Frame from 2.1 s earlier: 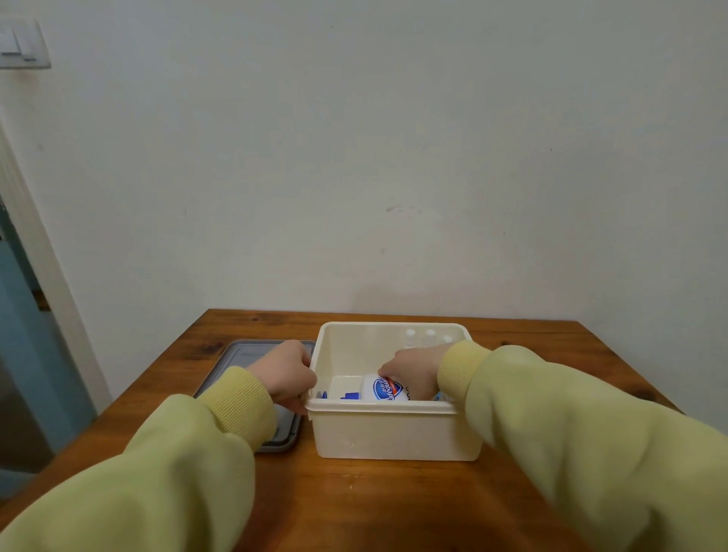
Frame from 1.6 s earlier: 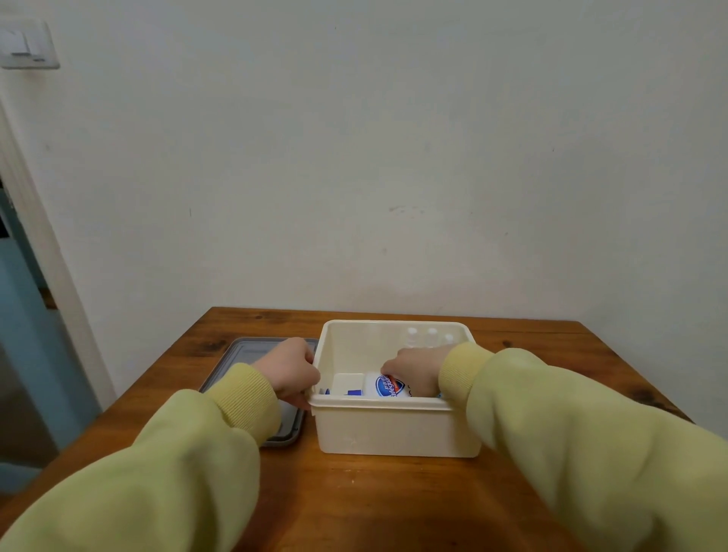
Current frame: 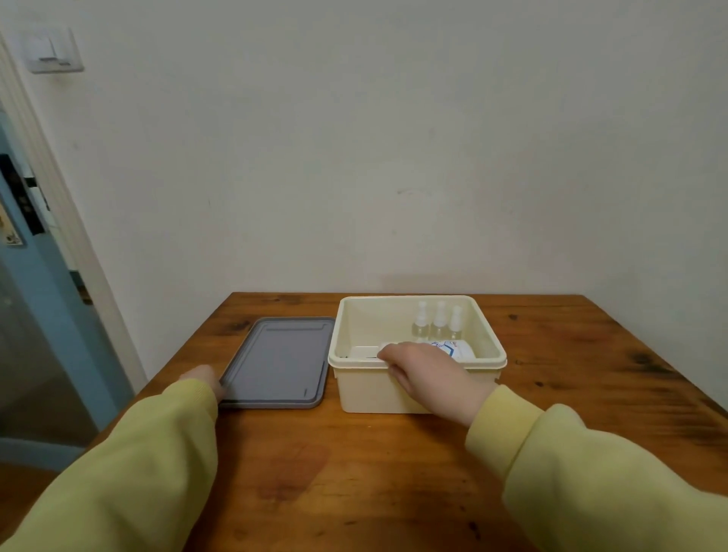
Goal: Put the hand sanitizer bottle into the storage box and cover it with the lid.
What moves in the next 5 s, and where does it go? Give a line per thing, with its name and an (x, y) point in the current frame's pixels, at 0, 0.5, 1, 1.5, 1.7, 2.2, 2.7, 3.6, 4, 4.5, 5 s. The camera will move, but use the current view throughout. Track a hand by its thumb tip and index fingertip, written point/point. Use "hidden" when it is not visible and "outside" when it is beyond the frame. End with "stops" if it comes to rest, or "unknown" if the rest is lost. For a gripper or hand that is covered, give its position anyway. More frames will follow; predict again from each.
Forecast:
gray plastic lid: (280, 362) (280, 360) (272, 361) (254, 335) (257, 323) (280, 291) (356, 253) (418, 284) (416, 315) (413, 326) (414, 327)
left hand: (209, 393)/(199, 392) (204, 393)/(197, 391) (204, 382)/(197, 389) (208, 296)/(207, 298) (228, 245)/(224, 251) (279, 185)/(266, 206) (266, 279)/(261, 305) (343, 286)/(331, 305) (346, 310)/(334, 325) (342, 321)/(332, 333) (354, 320)/(360, 315)
right hand: (390, 358)/(380, 353) (390, 357)/(378, 354) (390, 358)/(377, 353) (375, 354)/(369, 338) (315, 321)/(319, 293) (301, 291)/(306, 298) (417, 241)/(439, 248) (485, 273)/(485, 281) (482, 305)/(482, 324) (477, 316)/(478, 331) (479, 315)/(476, 321)

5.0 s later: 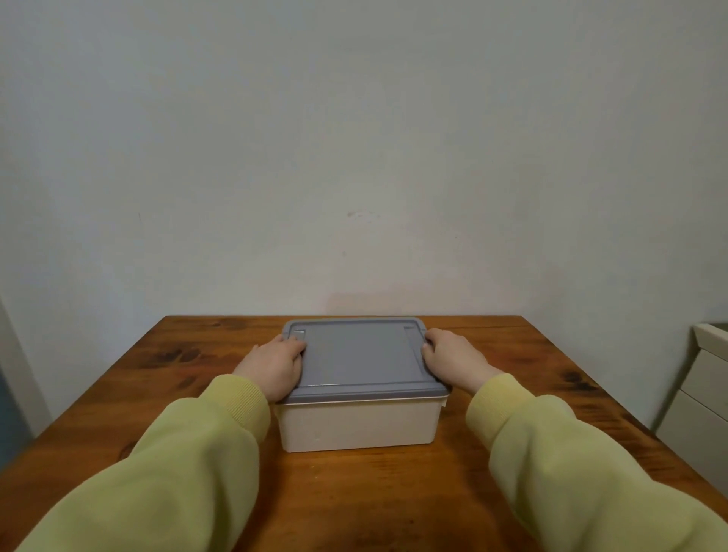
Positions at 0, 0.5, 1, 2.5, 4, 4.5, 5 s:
left hand: (298, 349)/(305, 343) (296, 354)/(302, 350) (286, 352)/(273, 328) (289, 360)/(282, 355) (430, 408)/(416, 334) (432, 407)/(427, 339) (433, 405)/(446, 350)
right hand: (426, 340)/(424, 346) (347, 342)/(343, 337) (311, 350)/(306, 343) (317, 347)/(306, 330) (408, 326)/(408, 323) (410, 325)/(405, 313) (415, 342)/(424, 360)

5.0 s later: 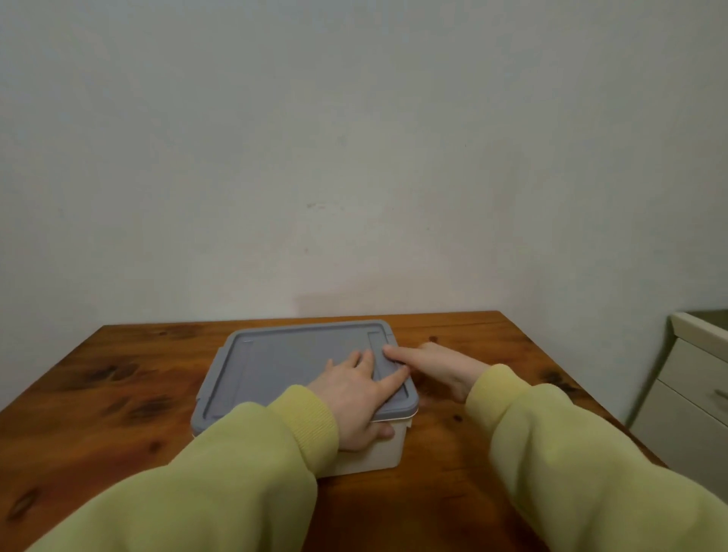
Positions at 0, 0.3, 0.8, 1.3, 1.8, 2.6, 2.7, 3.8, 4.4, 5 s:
gray plastic lid: (307, 372) (306, 370) (303, 371) (303, 372) (301, 373) (305, 377) (304, 376) (309, 368) (314, 342) (313, 315)
cream plastic storage box: (344, 455) (344, 455) (344, 455) (344, 455) (344, 455) (309, 452) (308, 454) (308, 439) (314, 403) (315, 366)
left hand: (396, 426)/(412, 359) (395, 427)/(387, 353) (398, 429)/(391, 334) (399, 427)/(390, 335) (396, 428)/(384, 331) (252, 442)/(250, 390) (249, 440)/(247, 400) (243, 417)/(245, 393) (257, 379)/(259, 370) (265, 343)/(268, 339)
right hand: (378, 350)/(391, 369) (376, 358)/(391, 368) (376, 359)/(381, 370) (381, 353)/(391, 363) (385, 365)/(386, 361) (386, 416)/(377, 383) (388, 415)/(378, 388) (376, 405)/(374, 384) (375, 372)/(373, 358) (367, 338)/(366, 329)

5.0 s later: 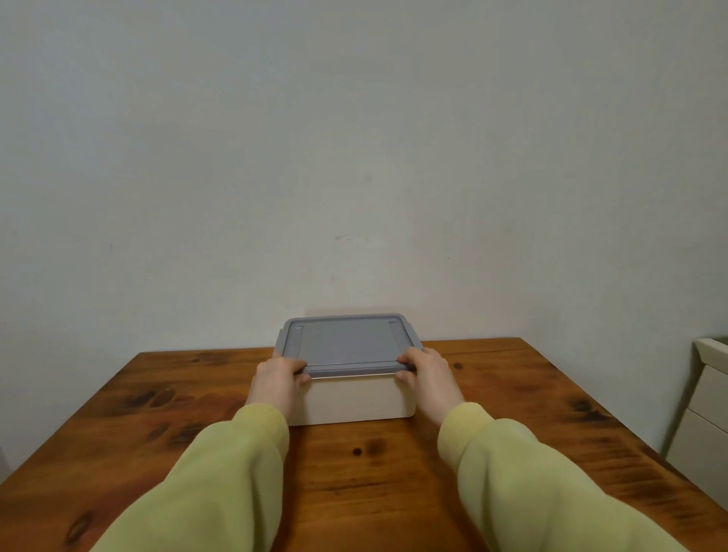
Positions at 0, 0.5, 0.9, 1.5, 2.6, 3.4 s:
gray plastic lid: (347, 343) (347, 330) (346, 324) stops
cream plastic storage box: (350, 392) (349, 374) (348, 366) stops
left hand: (303, 370)/(304, 366) (305, 352)/(305, 344) (306, 344)/(306, 341) (307, 338)/(307, 332) (306, 338)/(308, 334) (331, 339)/(297, 277)
right hand: (399, 365)/(397, 355) (392, 348)/(391, 340) (390, 340)/(388, 333) (386, 337)/(386, 330) (386, 337)/(386, 332) (399, 350)/(396, 316)

